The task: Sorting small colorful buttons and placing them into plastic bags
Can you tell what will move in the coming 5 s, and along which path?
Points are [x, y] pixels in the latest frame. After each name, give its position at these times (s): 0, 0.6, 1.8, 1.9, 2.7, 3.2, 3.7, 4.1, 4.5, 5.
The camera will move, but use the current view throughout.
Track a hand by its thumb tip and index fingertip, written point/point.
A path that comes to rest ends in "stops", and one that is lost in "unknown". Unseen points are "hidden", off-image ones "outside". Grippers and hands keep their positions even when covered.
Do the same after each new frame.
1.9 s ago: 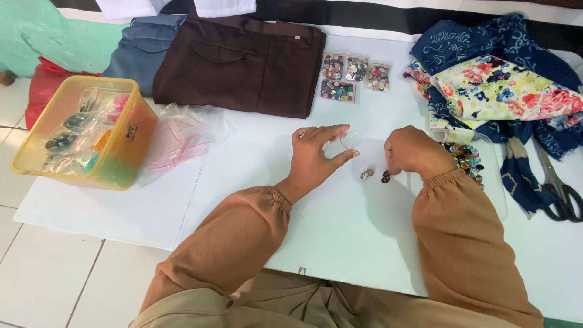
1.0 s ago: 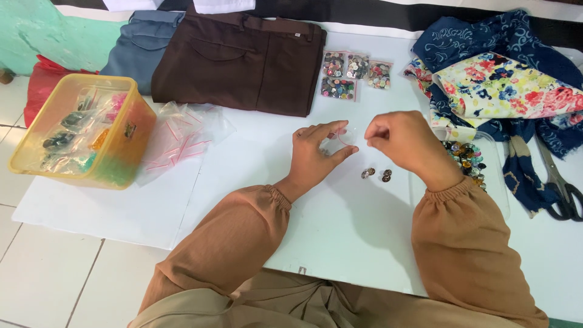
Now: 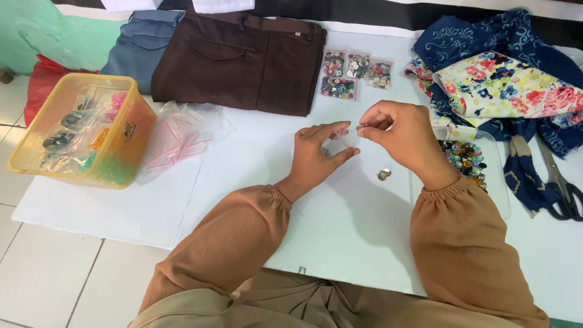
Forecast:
small clear zip bag for silver buttons: [339, 139] [339, 142] [333, 144] [332, 144] [265, 139] [145, 147] [63, 100] [78, 103] hidden hidden
left hand: [354, 149]/[348, 124] [356, 151]/[351, 125] [351, 149]/[347, 121] [345, 144]/[343, 119] [272, 147]/[267, 130] [166, 163]/[145, 142] [36, 92]/[41, 97] [67, 106]/[79, 107] [65, 101]/[68, 86] [295, 121]/[301, 114]
right hand: [364, 132]/[362, 125] [385, 180]/[381, 168] [361, 139]/[347, 134] [358, 145]/[345, 134] [267, 131]/[268, 114] [143, 129]/[140, 115] [87, 86]/[74, 99] [123, 99]/[123, 114] [110, 98]/[83, 99] [310, 141]/[302, 133]

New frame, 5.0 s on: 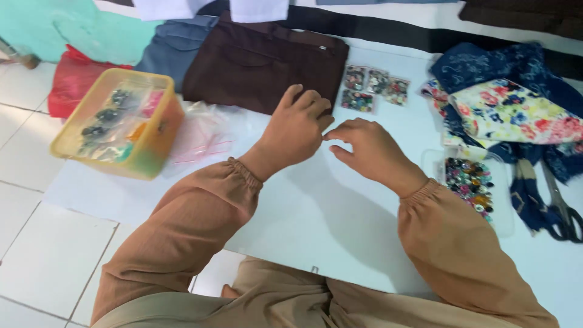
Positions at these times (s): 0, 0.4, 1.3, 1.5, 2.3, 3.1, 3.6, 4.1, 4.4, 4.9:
orange button: hidden hidden hidden hidden [464, 184] [398, 168] [390, 167] [383, 165] stops
left hand: [321, 129]/[327, 123] [448, 175]/[456, 170] [476, 188]/[478, 172] [484, 188]/[488, 172] [464, 187]/[473, 180] [395, 172]/[400, 165] [381, 170]/[385, 163] [391, 169]/[400, 155] [443, 180]/[454, 177] [470, 198]/[472, 195]
right hand: [334, 148]/[327, 140] [494, 164]/[486, 154] [486, 182]/[487, 176] [491, 184]/[492, 173] [479, 198]/[481, 200] [465, 180]/[466, 174] [396, 167]/[389, 169] [440, 153]/[438, 149] [504, 191]/[493, 192] [487, 200]/[491, 199]

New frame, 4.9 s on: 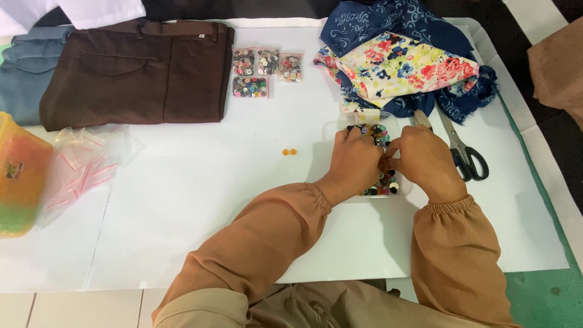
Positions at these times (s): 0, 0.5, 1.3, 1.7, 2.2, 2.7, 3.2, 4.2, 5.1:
left hand: [372, 164]/[373, 161] [379, 165]/[376, 162] [379, 161]/[378, 159] [342, 156]/[340, 151] [280, 163]/[282, 155] [270, 160]/[275, 149] [290, 156]/[297, 146] [370, 171]/[374, 169] [299, 152]/[300, 144]
right hand: [386, 163]/[389, 161] [391, 155]/[393, 151] [386, 150]/[390, 144] [345, 145]/[351, 137] [298, 160]/[295, 157] [287, 169]/[284, 169] [327, 172]/[323, 172] [394, 160]/[402, 166] [344, 149]/[346, 143]

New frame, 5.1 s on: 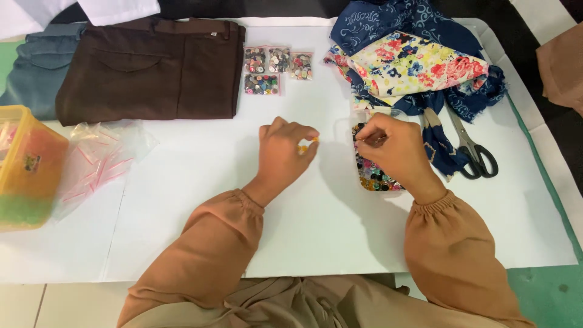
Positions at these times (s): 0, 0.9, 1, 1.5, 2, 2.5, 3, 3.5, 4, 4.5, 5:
orange button: [316, 139] [297, 156] stops
left hand: [312, 146]/[314, 137] [287, 163]/[291, 152] [285, 157]/[289, 146] [350, 144]/[354, 135] [372, 131]/[375, 129] [372, 138]/[372, 133] [368, 135]/[370, 135] [376, 130]/[379, 130] [347, 130]/[347, 119] [278, 154]/[282, 148] [290, 172]/[291, 167]
right hand: [357, 142]/[360, 136] [304, 164]/[305, 162] [309, 154]/[311, 151] [392, 120]/[393, 112] [390, 131]/[391, 126] [401, 138]/[398, 138] [388, 134]/[386, 131] [390, 120]/[390, 117] [380, 111]/[382, 104] [302, 155]/[296, 148] [306, 170]/[306, 167]

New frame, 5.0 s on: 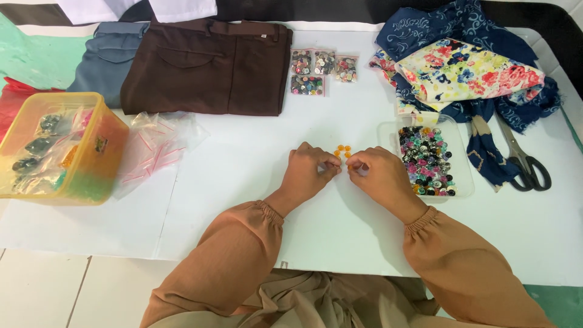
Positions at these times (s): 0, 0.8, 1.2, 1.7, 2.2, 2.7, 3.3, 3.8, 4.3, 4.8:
small clear zip bag for orange buttons: hidden hidden hidden hidden hidden [179, 132] [288, 126] [292, 136] [298, 142] [297, 135]
left hand: [336, 170]/[338, 165] [293, 144]/[295, 135] [173, 162]/[169, 146] [147, 167]/[128, 148] [153, 162]/[128, 141] [174, 135]/[166, 121] [291, 126]/[289, 125] [300, 139]/[289, 128] [318, 154]/[306, 120] [311, 144]/[303, 123]
right hand: [351, 170]/[351, 167] [322, 161]/[312, 153] [222, 188]/[213, 190] [145, 152]/[135, 148] [146, 149]/[138, 149] [193, 133]/[182, 105] [300, 114]/[295, 103] [302, 133]/[296, 131] [316, 141]/[308, 137] [342, 136]/[336, 135]

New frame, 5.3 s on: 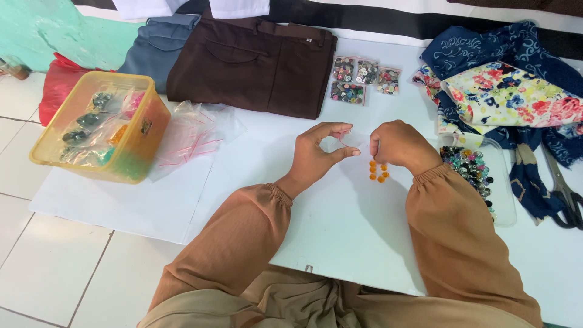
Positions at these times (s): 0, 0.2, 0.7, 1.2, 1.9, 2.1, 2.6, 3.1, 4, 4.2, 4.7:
orange button: [373, 164] [373, 164] [373, 164] [373, 164] [359, 126] hidden hidden hidden hidden hidden hidden
orange button: [381, 179] [381, 179] [381, 179] [381, 179] [381, 179] [381, 179] [381, 179] [381, 179] [379, 165] [379, 162] [352, 130]
right hand: [380, 162]/[375, 160] [375, 135]/[372, 127] [374, 132]/[367, 125] [383, 169]/[372, 160] [365, 134]/[360, 121] [362, 136]/[358, 127] [373, 181]/[364, 172] [375, 134]/[373, 126] [385, 182]/[378, 177] [382, 170]/[376, 167] [355, 133]/[354, 121]

